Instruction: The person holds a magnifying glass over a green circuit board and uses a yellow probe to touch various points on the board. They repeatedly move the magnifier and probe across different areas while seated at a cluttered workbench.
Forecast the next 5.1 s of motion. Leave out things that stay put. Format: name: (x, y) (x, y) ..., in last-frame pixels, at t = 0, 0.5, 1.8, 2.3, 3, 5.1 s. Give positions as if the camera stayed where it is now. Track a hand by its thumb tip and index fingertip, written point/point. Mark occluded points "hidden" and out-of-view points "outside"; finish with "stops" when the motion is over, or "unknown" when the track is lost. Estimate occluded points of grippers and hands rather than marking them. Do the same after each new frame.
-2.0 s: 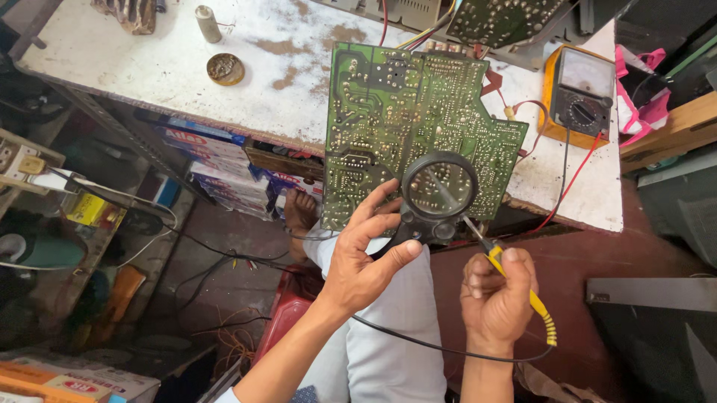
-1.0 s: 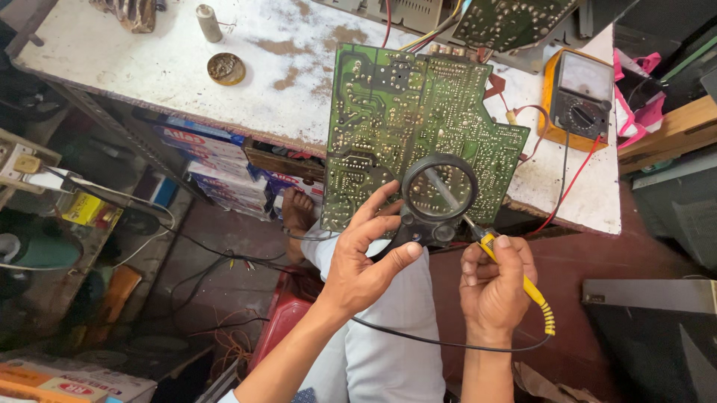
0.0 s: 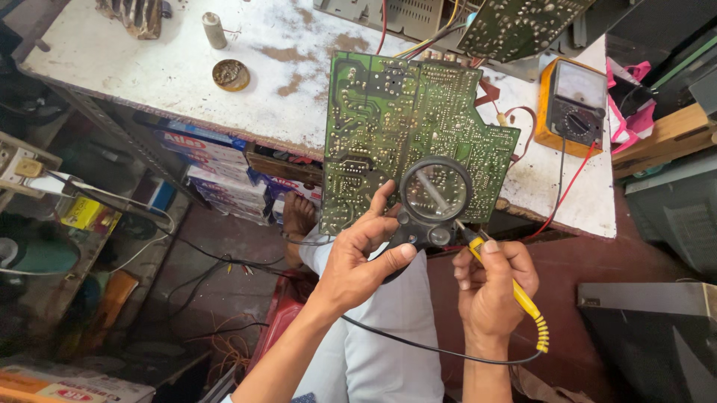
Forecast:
black magnifying glass: (427, 213) (426, 215) (425, 217) (426, 217) (426, 218) (274, 130)
left hand: (411, 252)/(409, 228) (410, 257)/(410, 229) (409, 257)/(403, 234) (408, 258)/(407, 231) (409, 258)/(408, 231) (283, 157)/(273, 162)

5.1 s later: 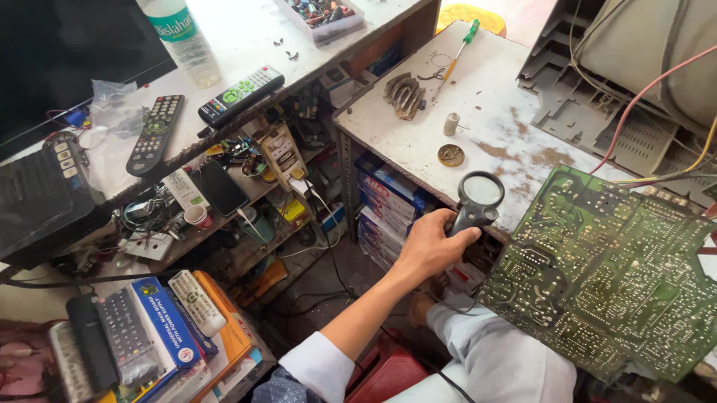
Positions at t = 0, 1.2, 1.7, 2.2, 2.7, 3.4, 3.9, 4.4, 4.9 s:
black magnifying glass: (475, 208) (463, 222) (470, 202) (492, 188) (499, 191) (372, 273) (366, 270) (388, 273) (429, 274)
yellow soldering iron probe: hidden outside outside outside outside (499, 185) (488, 179) (691, 390) (658, 385)
left hand: (476, 231)/(461, 231) (458, 248)/(454, 247) (474, 231)/(458, 225) (497, 217)/(482, 214) (510, 227)/(495, 211) (377, 289)/(376, 288) (369, 289)/(373, 290) (392, 296)/(392, 302) (429, 297)/(430, 301)

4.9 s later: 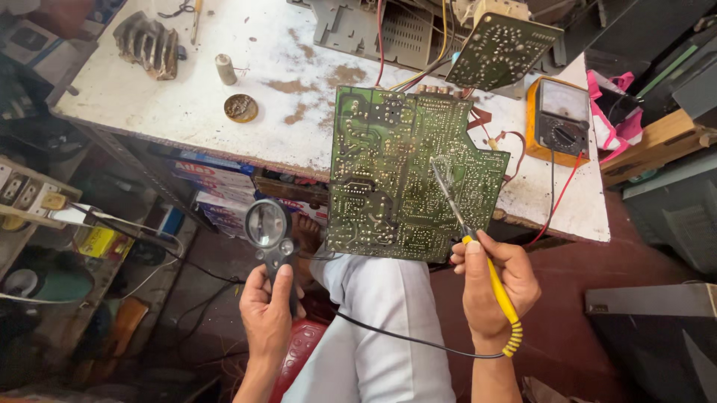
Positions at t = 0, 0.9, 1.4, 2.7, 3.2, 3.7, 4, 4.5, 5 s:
black magnifying glass: (274, 246) (286, 182) (290, 176) (426, 199) (433, 204) (422, 207) (423, 209) (437, 210) (437, 206)
yellow soldering iron probe: (474, 250) (465, 249) (467, 249) (482, 248) (488, 250) (599, 299) (598, 300) (520, 282) (479, 249)
left hand: (284, 270)/(288, 272) (322, 214)/(303, 199) (325, 209)/(308, 194) (421, 240)/(400, 212) (428, 246)/(408, 215) (422, 252)/(408, 224) (425, 253)/(404, 229) (432, 252)/(412, 220) (433, 252)/(413, 219)
right hand: (475, 245)/(478, 236) (461, 246)/(468, 237) (465, 249)/(471, 239) (490, 243)/(485, 241) (497, 243)/(491, 243) (615, 294)/(596, 295) (616, 297)/(602, 295) (532, 282)/(529, 277) (477, 246)/(480, 234)

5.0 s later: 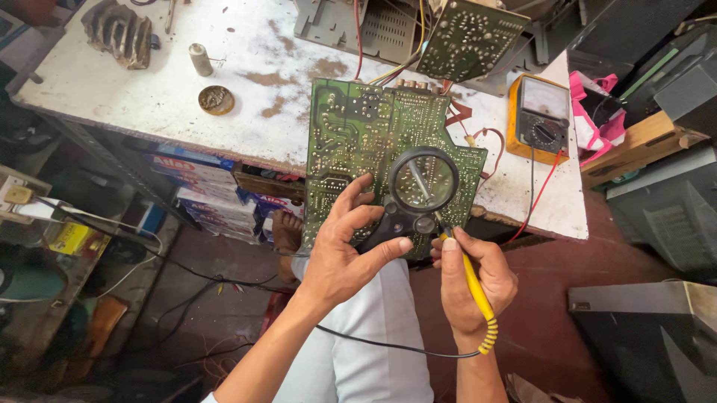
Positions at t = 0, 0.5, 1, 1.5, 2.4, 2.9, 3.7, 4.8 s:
yellow soldering iron probe: (453, 246) (451, 247) (452, 246) (556, 286) (497, 271) (448, 247) (571, 297) (455, 253)
right hand: (451, 243)/(454, 231) (449, 243)/(454, 233) (451, 242)/(453, 233) (573, 284)/(554, 284) (511, 271)/(505, 269) (447, 243)/(450, 233) (589, 293)/(572, 292) (450, 248)/(455, 235)

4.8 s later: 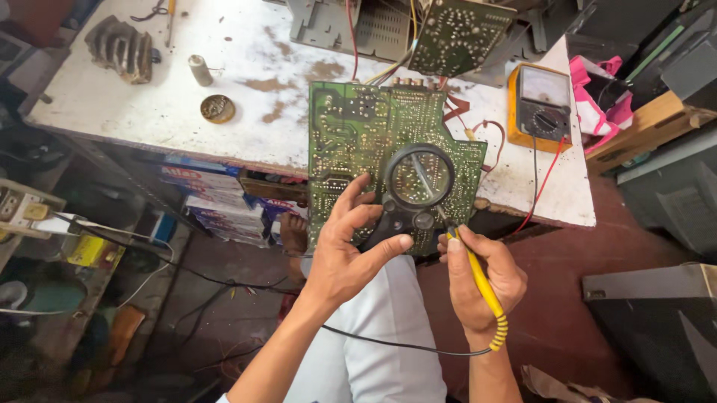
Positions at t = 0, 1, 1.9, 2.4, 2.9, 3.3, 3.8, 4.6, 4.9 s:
yellow soldering iron probe: (460, 245) (511, 258) (537, 274) (455, 242) (454, 243) (575, 285) (585, 288) (459, 242) (457, 243)
right hand: (455, 241)/(460, 228) (523, 256)/(514, 256) (552, 274)/(540, 271) (450, 239)/(456, 227) (450, 238)/(454, 228) (591, 279)/(572, 280) (599, 283)/(585, 282) (453, 236)/(457, 225) (453, 234)/(456, 225)

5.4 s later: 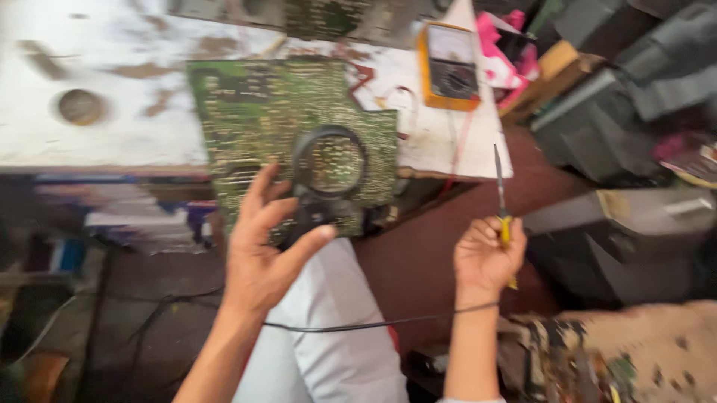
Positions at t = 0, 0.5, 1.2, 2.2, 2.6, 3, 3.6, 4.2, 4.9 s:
yellow soldering iron probe: (505, 227) (508, 229) (387, 214) (384, 212) (385, 214) (386, 217) (495, 228) (427, 227) (382, 215)
right hand: (518, 221)/(504, 225) (521, 225)/(509, 226) (379, 210)/(382, 198) (376, 208)/(378, 195) (377, 211)/(380, 199) (384, 209)/(384, 201) (514, 224)/(502, 227) (435, 222)/(433, 216) (377, 211)/(380, 198)

